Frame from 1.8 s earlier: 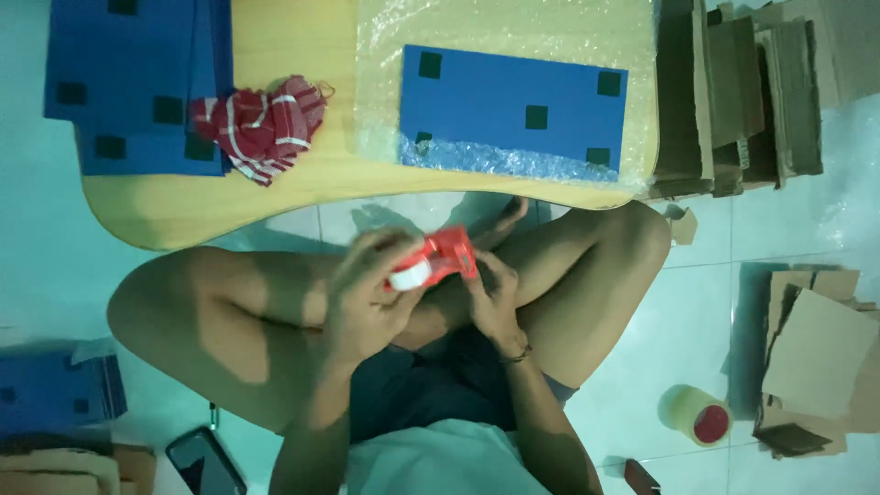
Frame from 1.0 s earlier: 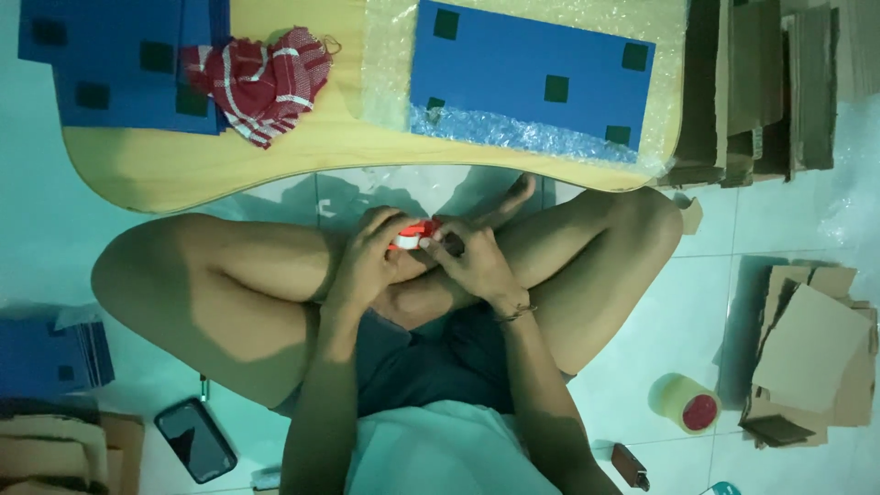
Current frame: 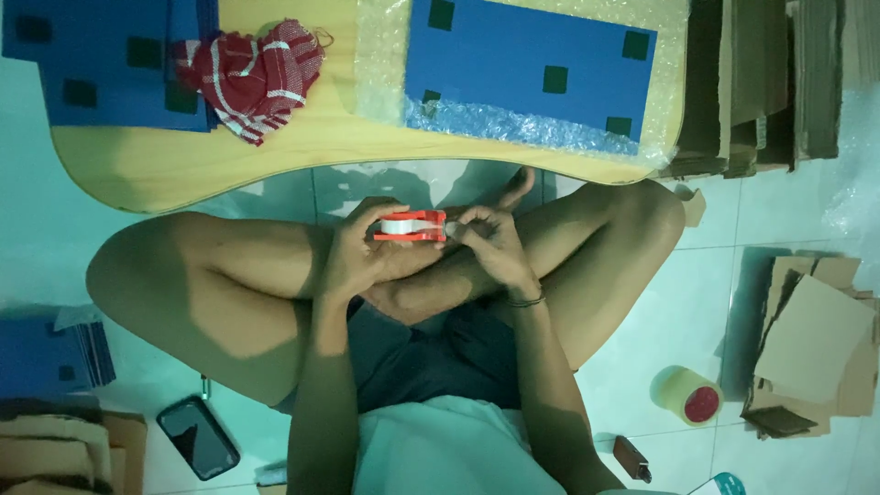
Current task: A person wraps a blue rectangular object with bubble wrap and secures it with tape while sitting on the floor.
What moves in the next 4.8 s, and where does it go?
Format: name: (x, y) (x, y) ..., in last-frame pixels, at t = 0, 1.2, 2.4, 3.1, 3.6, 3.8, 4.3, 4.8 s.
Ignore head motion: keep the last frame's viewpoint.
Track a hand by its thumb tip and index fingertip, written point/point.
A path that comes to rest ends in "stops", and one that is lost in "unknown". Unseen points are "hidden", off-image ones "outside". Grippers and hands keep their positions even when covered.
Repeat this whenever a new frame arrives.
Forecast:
red tape dispenser: (410, 227) (399, 229) outside stops
piece of clear tape: hidden (472, 211) (518, 220) (623, 103) (596, 100) (587, 100) (573, 94) hidden
left hand: (405, 236)/(406, 211) (405, 247)/(394, 209) (544, 225)/(536, 217) (626, 108)/(620, 89) (593, 109)/(596, 90) (582, 107)/(588, 85) (571, 106)/(590, 24) (589, 60)/(586, 22)
right hand: (456, 232)/(462, 233) (495, 222)/(482, 219) (513, 242)/(517, 229) (604, 133)/(652, 45) (615, 110)/(627, 71) (613, 112)/(625, 74) (607, 116)/(623, 74) (603, 115)/(615, 77)

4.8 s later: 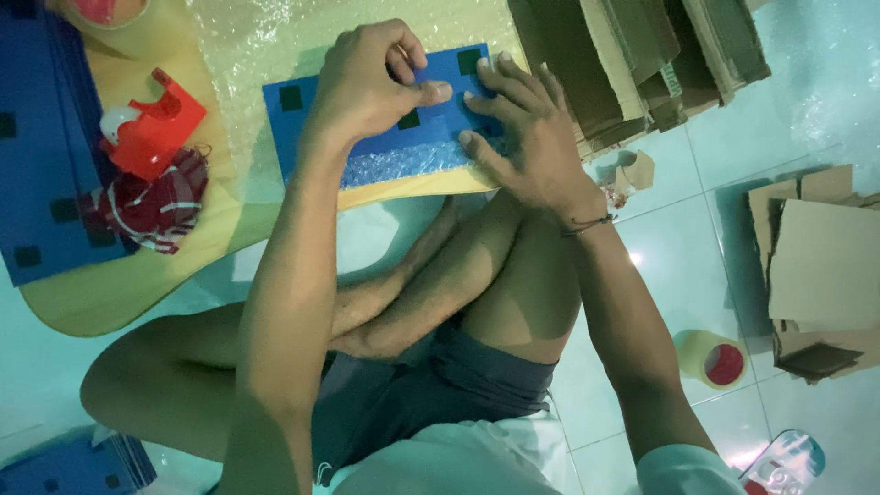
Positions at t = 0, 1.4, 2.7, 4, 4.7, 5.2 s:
blue rectangular mirror panel: (388, 124) (369, 177) (389, 135) (375, 156) stops
bubble wrap sheet: (363, 63) (327, 110) (370, 104) (343, 107) stops
left hand: (443, 96)/(422, 70) (344, 240)/(331, 224) (272, 104)/(282, 85) (366, 186)/(336, 130) (386, 197)/(300, 111) (383, 194)/(307, 116)
right hand: (464, 142)/(469, 103) (441, 221)/(437, 226) (470, 62)/(474, 52) (401, 190)/(411, 118) (414, 198)/(462, 86) (426, 169)/(491, 57)

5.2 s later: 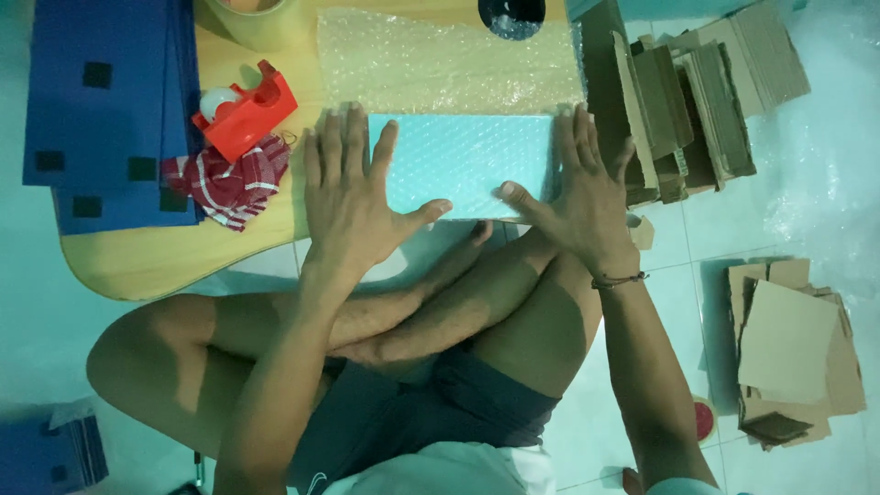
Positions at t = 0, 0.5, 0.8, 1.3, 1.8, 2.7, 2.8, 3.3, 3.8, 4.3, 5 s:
blue rectangular mirror panel: (465, 166) (465, 166) (465, 166) (465, 166) (465, 166) (465, 166) (465, 166) (465, 166) (465, 166) (470, 189) (479, 184)
bubble wrap sheet: (457, 117) (457, 117) (457, 117) (457, 117) (457, 117) (457, 117) (457, 117) (457, 117) (457, 117) (460, 143) (467, 140)
left hand: (449, 206)/(389, 127) (445, 172)/(404, 105) (477, 188)/(457, 125) (408, 179)/(356, 107) (463, 203)/(437, 132) (465, 227)/(447, 153) (463, 228)/(445, 152) (408, 220)/(420, 149) (396, 243)/(387, 200) (368, 230)/(382, 212) (356, 210)/(382, 205)
right hand: (499, 189)/(561, 110) (533, 153)/(593, 94) (481, 164)/(513, 110) (506, 171)/(541, 101) (481, 184)/(500, 120) (457, 222)/(481, 146) (457, 222)/(483, 145) (481, 223)/(505, 152) (541, 239)/(546, 187) (557, 226)/(551, 205) (578, 218)/(568, 191)

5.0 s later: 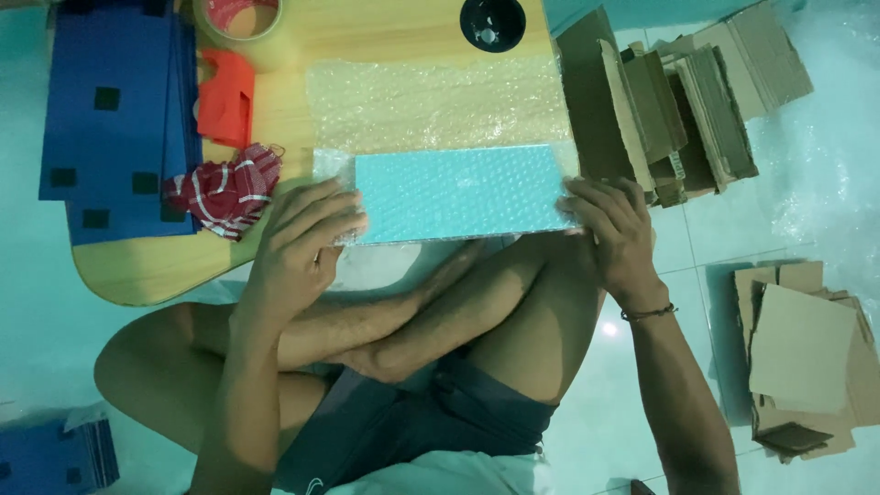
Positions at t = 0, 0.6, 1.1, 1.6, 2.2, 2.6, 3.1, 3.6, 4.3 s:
blue rectangular mirror panel: (461, 194) (453, 177) (449, 121) (444, 117) (444, 149) (441, 154) (434, 159) stops
bubble wrap sheet: (445, 151) (439, 140) (442, 117) (439, 117) (437, 149) (434, 154) (427, 159) stops
left hand: (345, 222)/(370, 217) (322, 183)/(341, 173) (292, 139)/(307, 107) (312, 98)/(314, 109) (309, 132)/(313, 107) (324, 135)/(311, 97) (433, 144)/(421, 109) (411, 173)/(411, 127) (331, 105)/(329, 95)
right hand: (568, 225)/(557, 199) (584, 190)/(572, 175) (584, 100)/(582, 94) (566, 73)/(555, 73) (547, 112)/(549, 108) (541, 121)/(563, 87) (450, 157)/(463, 103) (470, 166)/(459, 121) (609, 76)/(585, 68)

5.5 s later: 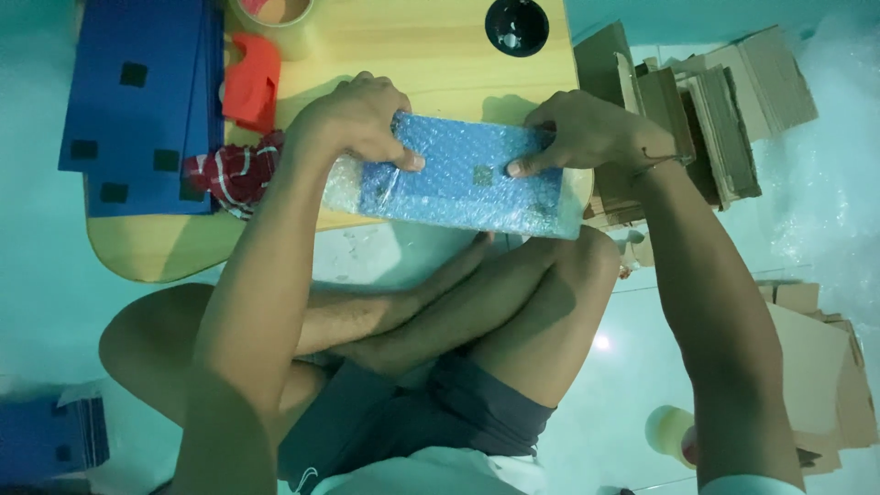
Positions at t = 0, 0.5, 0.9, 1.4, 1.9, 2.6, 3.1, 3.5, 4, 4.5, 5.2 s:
red tape dispenser: (252, 83) (252, 83) (252, 83) (252, 83) (252, 83) (252, 83) (252, 83) (260, 103) (431, 157) (458, 185) (457, 190)
blue rectangular mirror panel: (465, 173) (468, 168) (473, 169) (479, 129) (458, 188) (451, 202) (457, 200) (456, 189) stops
bubble wrap sheet: (459, 173) (462, 168) (466, 169) (475, 129) (450, 188) (445, 202) (450, 201) (448, 189) stops
left hand: (407, 170)/(400, 111) (408, 167)/(398, 116) (405, 172)/(396, 106) (394, 110)/(388, 96) (412, 238)/(395, 199) (410, 250)/(395, 225) (367, 205)/(336, 171) (297, 128)/(248, 102) (434, 196)/(437, 129) (441, 213)/(457, 149) (434, 212)/(460, 171)
right hand: (515, 181)/(530, 143) (515, 175)/(543, 146) (529, 183)/(547, 154) (565, 152)/(559, 117) (522, 233)/(524, 206) (467, 269)/(459, 206) (466, 251)/(450, 226) (465, 243)/(451, 221) (465, 239)/(450, 216) (498, 186)/(495, 158) (516, 189)/(517, 202)

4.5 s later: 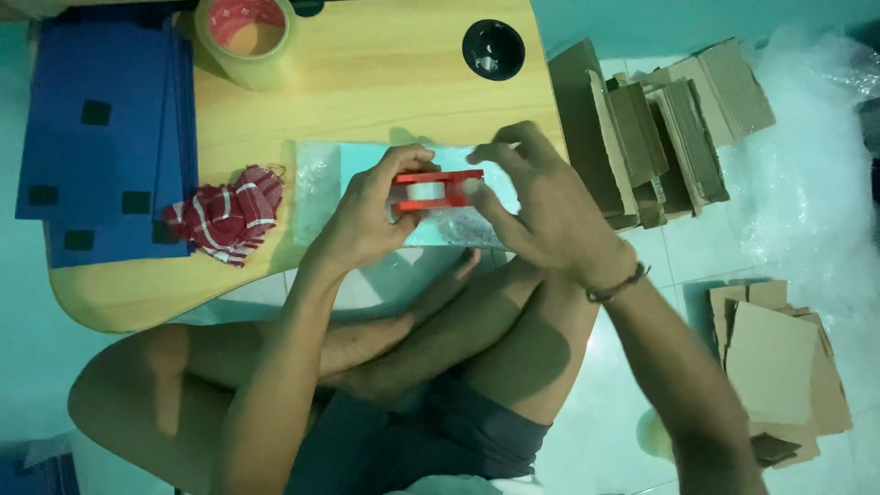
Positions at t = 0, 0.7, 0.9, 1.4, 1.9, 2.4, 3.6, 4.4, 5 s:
red tape dispenser: (437, 190) (437, 195) (438, 193) (440, 192) (442, 192) (390, 148) (269, 134) stops
piece of clear tape: hidden hidden hidden hidden (492, 190) (493, 192) (446, 188) (388, 239) (385, 233)
left hand: (422, 216)/(433, 154) (414, 216)/(437, 175) (419, 216)/(437, 171) (427, 220)/(437, 168) (434, 221)/(433, 171) (403, 185)/(363, 130) (444, 182)/(444, 189) (371, 241)/(372, 234) (380, 244)/(385, 240)
right hand: (476, 188)/(471, 161) (494, 190)/(494, 203) (493, 189)/(496, 199) (500, 191)/(506, 197) (497, 189)/(513, 196) (492, 200)/(496, 191) (482, 220)/(476, 196) (420, 234)/(402, 197) (413, 232)/(377, 203)

